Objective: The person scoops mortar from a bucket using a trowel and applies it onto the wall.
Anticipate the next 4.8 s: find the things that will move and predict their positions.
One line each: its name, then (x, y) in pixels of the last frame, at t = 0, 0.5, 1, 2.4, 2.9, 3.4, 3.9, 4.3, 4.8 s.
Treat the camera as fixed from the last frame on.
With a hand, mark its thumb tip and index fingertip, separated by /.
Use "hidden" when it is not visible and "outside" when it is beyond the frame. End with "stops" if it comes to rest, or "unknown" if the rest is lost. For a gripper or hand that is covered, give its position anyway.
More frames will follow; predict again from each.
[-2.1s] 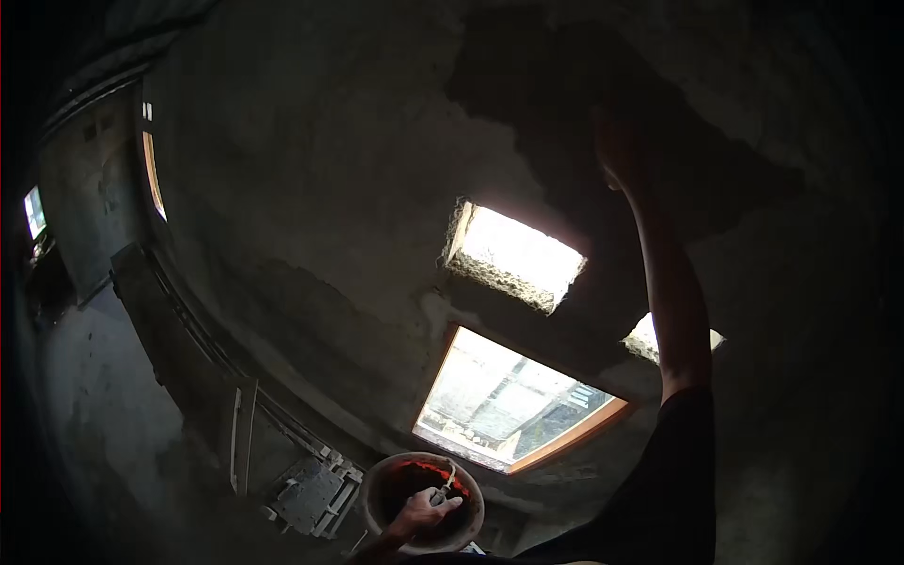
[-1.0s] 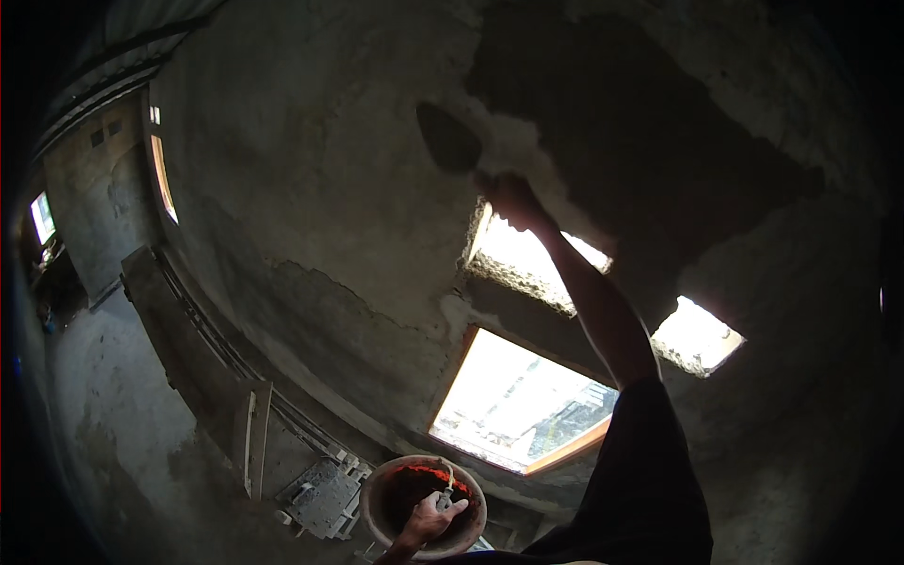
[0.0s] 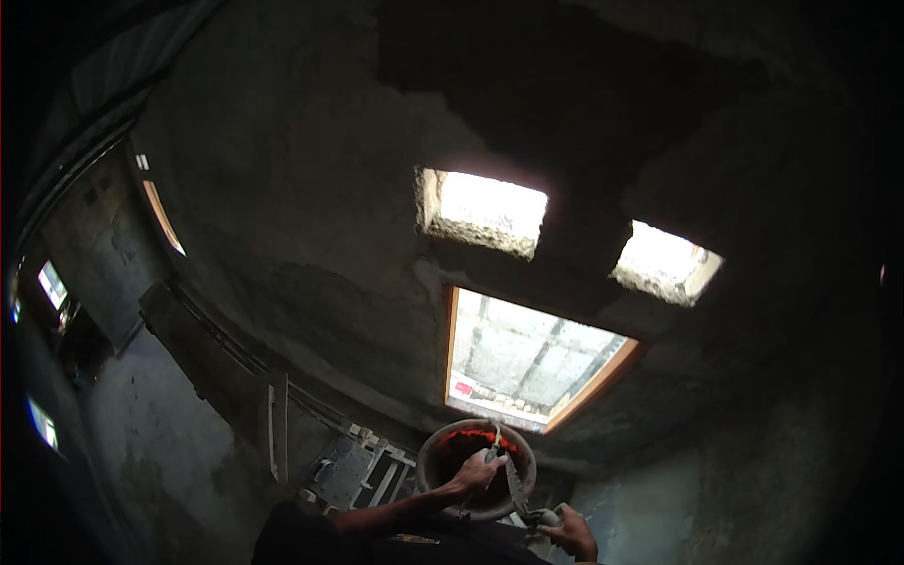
orange mortar bucket: (476, 469) (518, 489) (506, 508) (518, 517) (516, 514) (508, 511) (481, 479) (436, 425) (395, 423)
pointed mason's trowel: (518, 494) (510, 502) (508, 516) (486, 535) (486, 530) (520, 517) (583, 403) (512, 178) (413, 43)
left hand: (505, 457)/(498, 464) (527, 483)/(520, 485) (470, 483)/(455, 493) (482, 492)/(472, 488) (481, 487)/(464, 490) (462, 485)/(446, 494) (510, 462)/(500, 465) (479, 423)/(472, 425) (423, 404)/(417, 410)
right hand: (542, 528)/(555, 518) (517, 523)/(530, 521) (519, 540)/(534, 539) (493, 563)/(504, 559) (489, 563)/(503, 556) (512, 550)/(523, 547) (565, 458)/(587, 448) (537, 242)/(549, 233) (424, 43)/(434, 58)

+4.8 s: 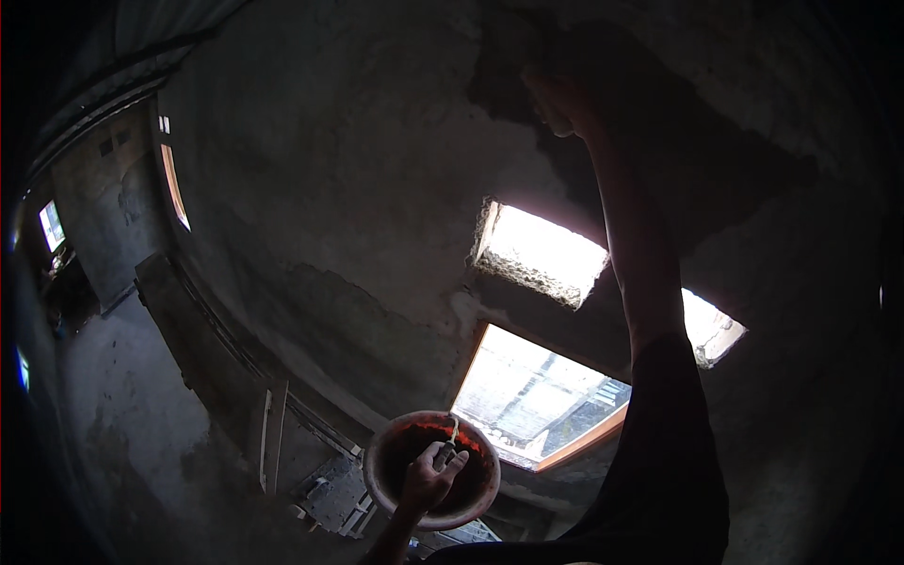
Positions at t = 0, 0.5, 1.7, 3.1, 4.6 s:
orange mortar bucket: (431, 470) (429, 476) (437, 483) (440, 484) (433, 496)
pointed mason's trowel: (514, 71) (522, 42) (514, 43) (531, 56) (543, 50)
left hand: (465, 454)/(454, 458) (463, 459)/(451, 462) (470, 469)/(457, 470) (477, 474)/(464, 473) (469, 484)/(454, 485)
right hand: (527, 74)/(530, 92) (532, 60)/(523, 74) (516, 65)/(514, 85) (536, 83)/(539, 92) (556, 76)/(560, 94)

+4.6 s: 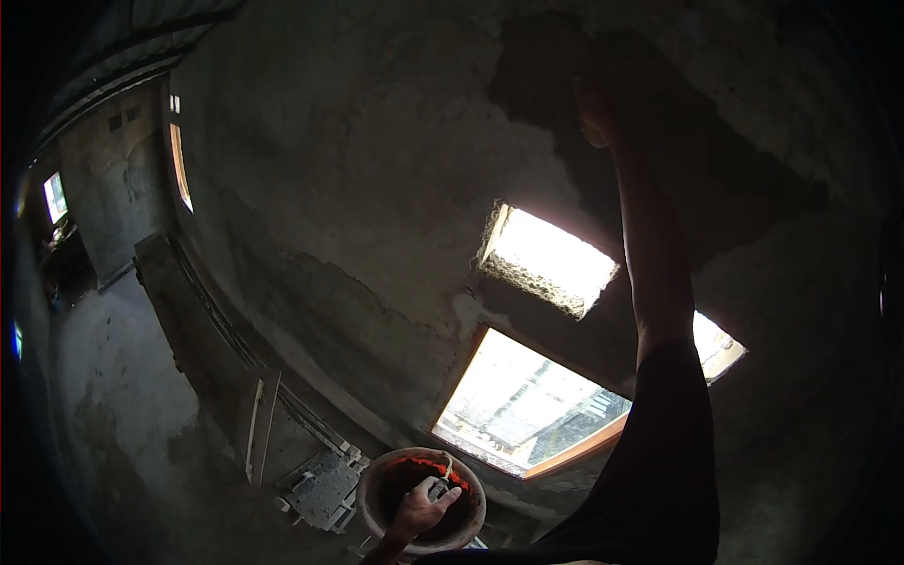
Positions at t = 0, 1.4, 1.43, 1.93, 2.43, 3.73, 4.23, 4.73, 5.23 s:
orange mortar bucket: (422, 500) (408, 490) (406, 492) (411, 495) (425, 496) (408, 490) (426, 495) stops
pointed mason's trowel: (565, 54) (500, 47) (497, 48) (531, 49) (598, 70) (509, 36) (536, 36) (556, 37) (591, 47)
left hand: (461, 491)/(445, 491) (446, 482)/(433, 485) (445, 482)/(432, 485) (449, 484)/(434, 487) (464, 489)/(449, 492) (444, 481)/(429, 484) (459, 486)/(445, 488) (465, 488)/(450, 487) (471, 490)/(455, 491)
right hand: (577, 80)/(578, 100) (485, 85)/(503, 86) (486, 85)/(499, 90) (541, 71)/(551, 83) (606, 87)/(608, 93) (506, 61)/(512, 71) (534, 63)/(547, 63) (570, 52)/(586, 61) (606, 71)/(620, 74)

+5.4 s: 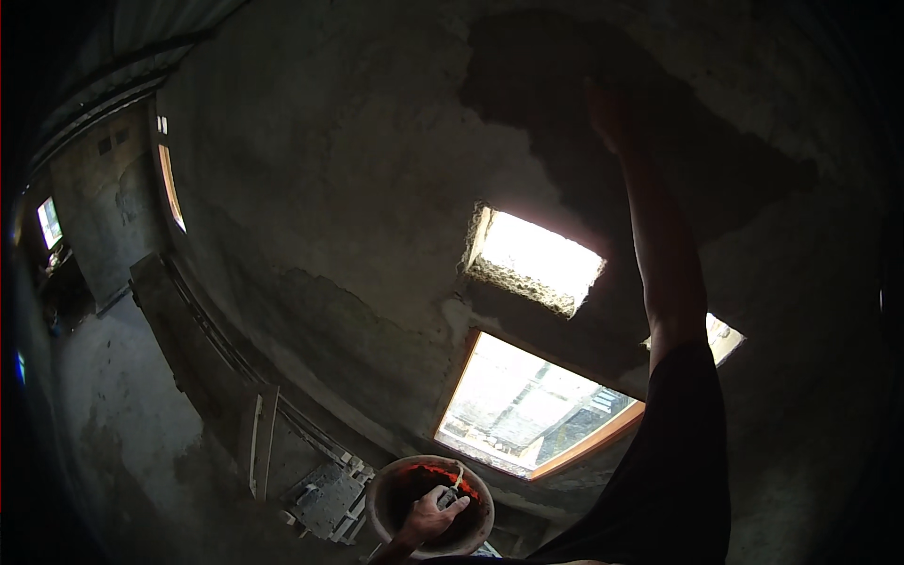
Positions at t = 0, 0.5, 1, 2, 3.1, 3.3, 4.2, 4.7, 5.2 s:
orange mortar bucket: (429, 507) (422, 510) (408, 494) (415, 499) (437, 512) (431, 518) (514, 539) (506, 549) (517, 562)
pointed mason's trowel: (579, 58) (517, 72) (503, 72) (464, 75) (634, 196) (594, 351) (486, 561) (498, 563) outside
left hand: (468, 500)/(453, 502) (460, 500)/(446, 498) (452, 488)/(436, 484) (454, 493)/(441, 494) (469, 499)/(457, 498) (477, 503)/(464, 498) (535, 531)/(531, 526) (470, 524)/(457, 522) (485, 536)/(476, 525)
right hand: (583, 84)/(597, 81) (520, 101)/(524, 104) (506, 98)/(512, 99) (471, 102)/(479, 107) (630, 234)/(622, 252) (596, 391)/(586, 406) outside outside outside

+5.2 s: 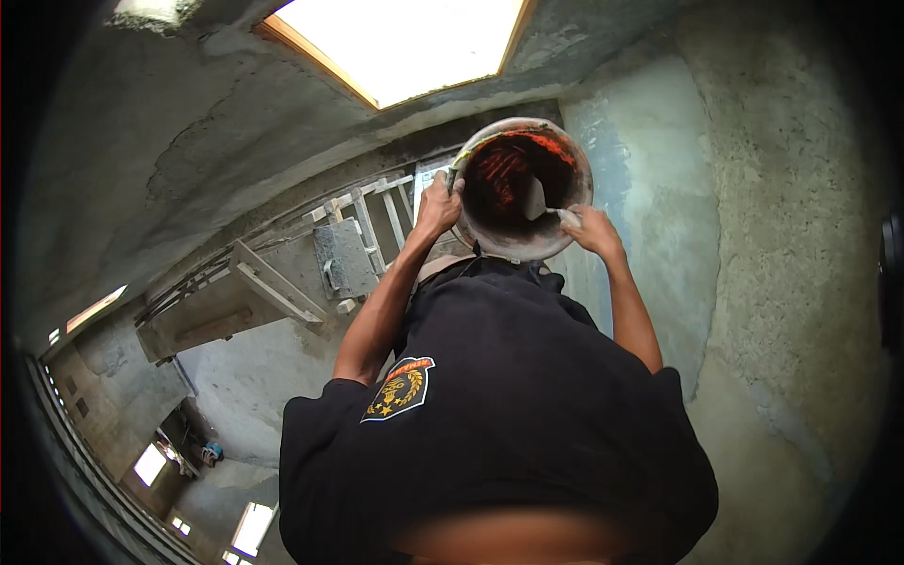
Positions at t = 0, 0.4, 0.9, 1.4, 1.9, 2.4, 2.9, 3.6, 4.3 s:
orange mortar bucket: (520, 188) (523, 188) (524, 190) (519, 185) (508, 183) (503, 180) (429, 188) (286, 221) (341, 202)
pointed mason's trowel: (534, 201) (511, 218) (508, 220) (502, 214) (528, 214) (531, 185) outside hidden hidden
left hand: (461, 182)/(446, 174) (467, 181)/(456, 170) (467, 187)/(453, 176) (460, 182)/(446, 173) (443, 183)/(431, 173) (436, 183)/(421, 173) (439, 149)/(435, 159) (299, 183)/(314, 202) (337, 172)/(348, 194)
right hand: (563, 227)/(568, 212) (546, 235)/(551, 217) (543, 236)/(543, 220) (543, 243)/(544, 225) (553, 254)/(556, 238) (552, 230)/(565, 213) (463, 13)/outside unknown

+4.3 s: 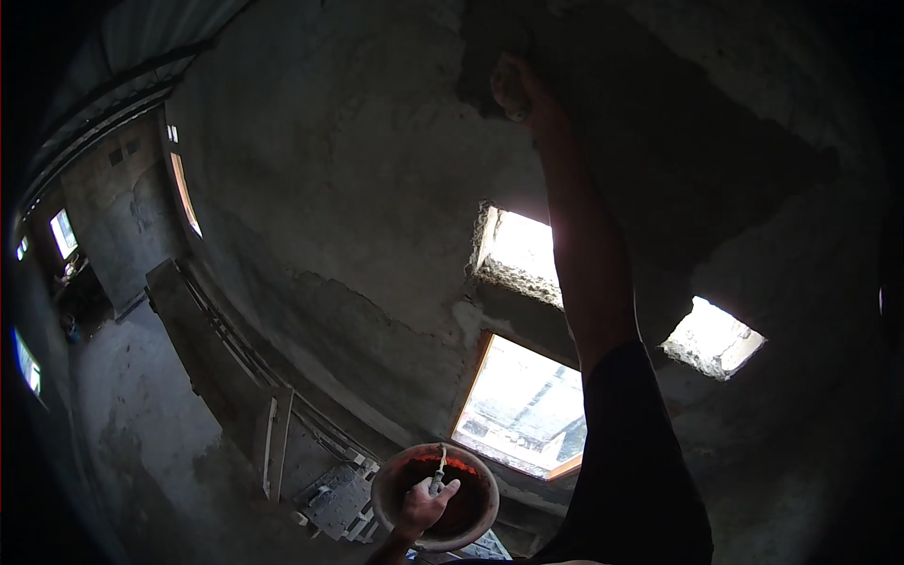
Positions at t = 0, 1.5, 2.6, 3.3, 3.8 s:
orange mortar bucket: (435, 496) (430, 491) (416, 493) (420, 503) (427, 505)
pointed mason's trowel: (506, 35) (543, 44) (495, 50) (444, 75) (516, 39)
right hand: (505, 56)/(497, 73) (550, 68)/(555, 71) (478, 77)/(495, 81) (454, 99)/(465, 114) (529, 61)/(538, 82)

